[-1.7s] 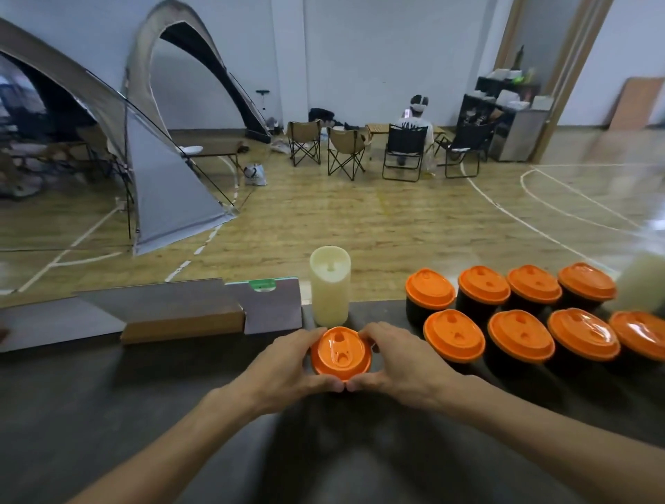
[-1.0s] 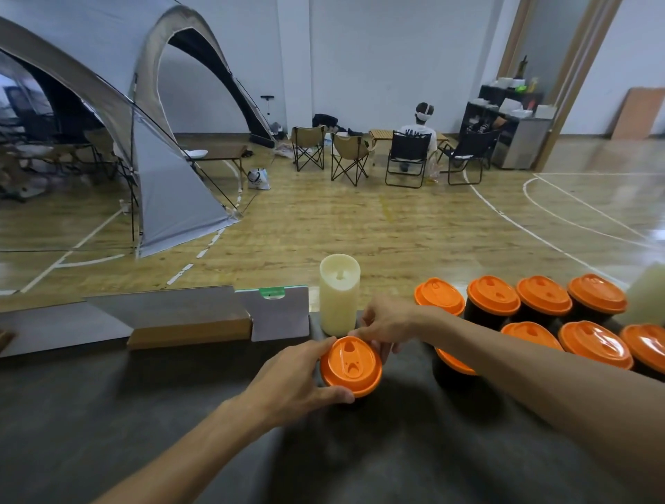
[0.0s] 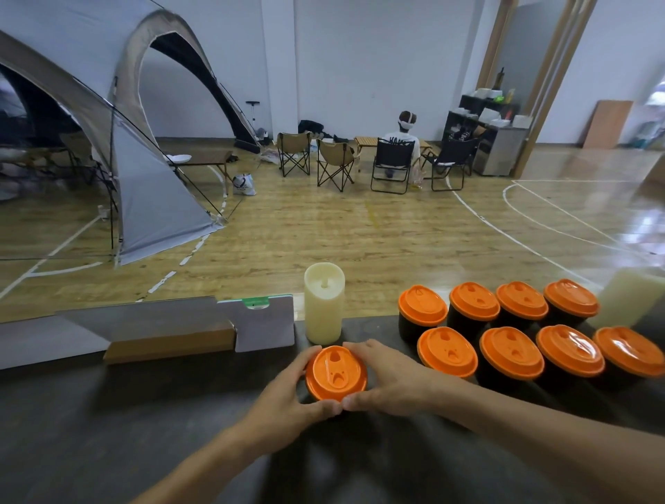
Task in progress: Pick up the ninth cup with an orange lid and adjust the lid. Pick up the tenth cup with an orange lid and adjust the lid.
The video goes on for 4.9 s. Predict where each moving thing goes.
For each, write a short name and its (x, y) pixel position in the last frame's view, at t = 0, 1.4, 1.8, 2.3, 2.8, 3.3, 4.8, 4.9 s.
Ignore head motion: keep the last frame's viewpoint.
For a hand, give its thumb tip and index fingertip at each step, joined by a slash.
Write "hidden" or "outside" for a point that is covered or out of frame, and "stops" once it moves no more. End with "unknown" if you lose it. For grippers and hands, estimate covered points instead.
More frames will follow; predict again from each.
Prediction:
black cup with orange lid: (336, 376) (336, 380) (339, 392) (614, 452) outside outside hidden hidden
left hand: (349, 410)/(328, 348) (333, 338)/(326, 348) (335, 430)/(327, 355) (621, 502)/(583, 406) outside outside/(649, 391) outside outside
right hand: (336, 402)/(336, 337) (341, 403)/(340, 343) (347, 417)/(341, 355) (654, 503)/(599, 406) outside outside outside outside

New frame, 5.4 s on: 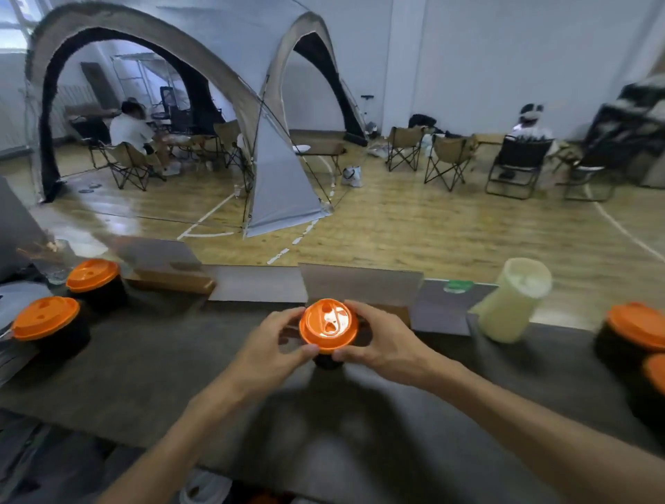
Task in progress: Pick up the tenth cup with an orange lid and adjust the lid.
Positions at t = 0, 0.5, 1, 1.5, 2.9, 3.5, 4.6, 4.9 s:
black cup with orange lid: (328, 330) (490, 377) (493, 387) (495, 389) (494, 391) (490, 391) outside outside
left hand: (320, 352)/(308, 311) (548, 416)/(497, 348) (533, 419)/(497, 353) (544, 423)/(502, 355) (508, 388)/(512, 368) (517, 351)/(493, 364) outside outside
right hand: (329, 358)/(336, 304) (529, 418)/(534, 348) (542, 353)/(535, 372) (545, 376)/(520, 356) (536, 417)/(534, 358) (534, 421)/(529, 356) outside outside

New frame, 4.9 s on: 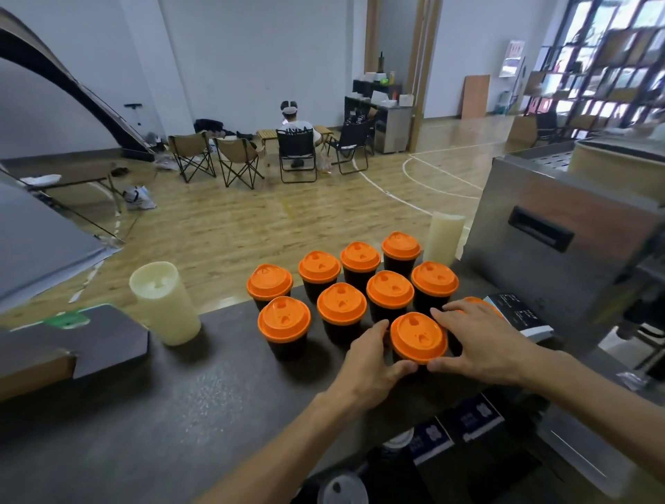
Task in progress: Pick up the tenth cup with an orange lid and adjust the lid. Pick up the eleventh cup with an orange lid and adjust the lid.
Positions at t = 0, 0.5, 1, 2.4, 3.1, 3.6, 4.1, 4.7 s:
black cup with orange lid: (418, 341) (433, 339) stops
black cup with orange lid: hidden hidden hidden outside (59, 401) (72, 400) (66, 399) (66, 398)
left hand: (416, 365)/(391, 315) (192, 385)/(178, 348) outside outside (113, 422)/(95, 369) (120, 421)/(103, 367) (117, 423)/(106, 371) (128, 400)/(97, 369)
right hand: (424, 365)/(427, 305) (153, 401)/(182, 337) outside outside (149, 374)/(145, 366) (134, 355)/(130, 356) (119, 417)/(133, 354) (106, 415)/(138, 347)

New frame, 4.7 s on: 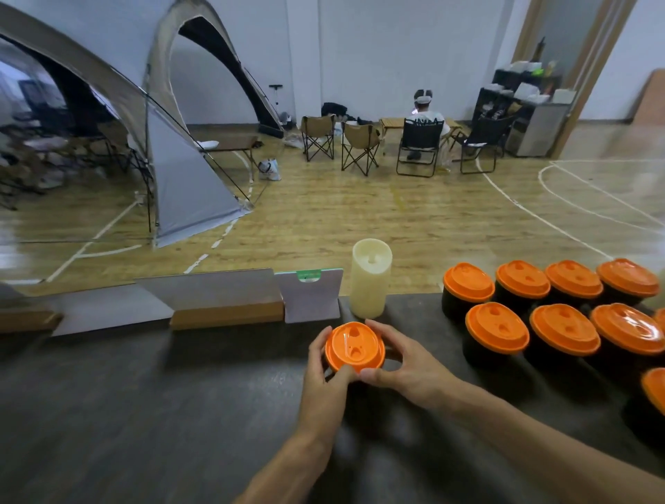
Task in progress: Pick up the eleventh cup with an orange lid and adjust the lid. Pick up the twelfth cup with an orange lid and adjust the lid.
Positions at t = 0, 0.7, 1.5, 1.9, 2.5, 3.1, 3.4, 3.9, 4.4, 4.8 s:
black cup with orange lid: (354, 351) (356, 352) (489, 406) outside outside hidden hidden hidden hidden hidden
black cup with orange lid: outside outside outside outside outside outside outside outside outside (232, 347)
left hand: (360, 363)/(336, 326) (346, 322)/(340, 329) (452, 432)/(438, 370) (613, 451)/(579, 381) (609, 447)/(565, 381) (160, 424)/(148, 391) outside outside outside (234, 372)/(225, 316)
right hand: (351, 371)/(363, 316) (356, 374)/(362, 318) (470, 444)/(454, 357) (640, 458)/(604, 355) (638, 450)/(605, 348) (185, 419)/(187, 349) outside outside outside/(7, 324) (229, 371)/(246, 321)

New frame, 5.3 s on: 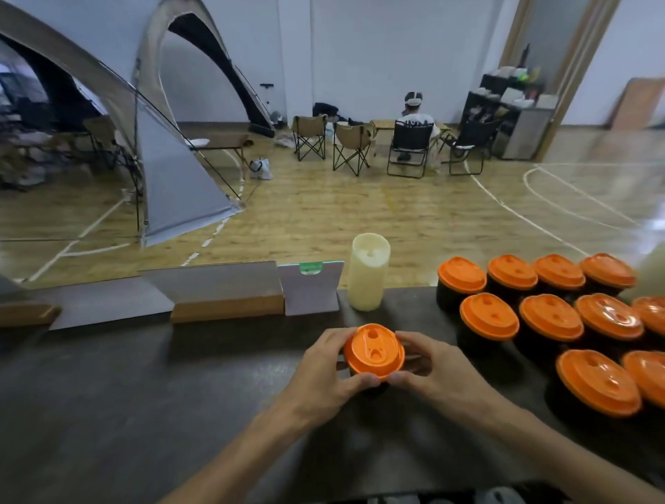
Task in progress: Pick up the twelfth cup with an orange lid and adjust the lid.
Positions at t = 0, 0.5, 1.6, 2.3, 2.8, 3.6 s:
black cup with orange lid: (374, 355) (376, 357) (375, 355) (375, 357) (375, 357) (521, 378)
left hand: (380, 379)/(364, 326) (382, 381)/(366, 329) (386, 380)/(366, 332) (358, 347)/(362, 327) (372, 319)/(361, 331) (522, 404)/(505, 339)
right hand: (384, 380)/(386, 331) (373, 319)/(386, 333) (373, 378)/(382, 323) (380, 375)/(383, 317) (381, 377)/(382, 318) (535, 407)/(527, 339)

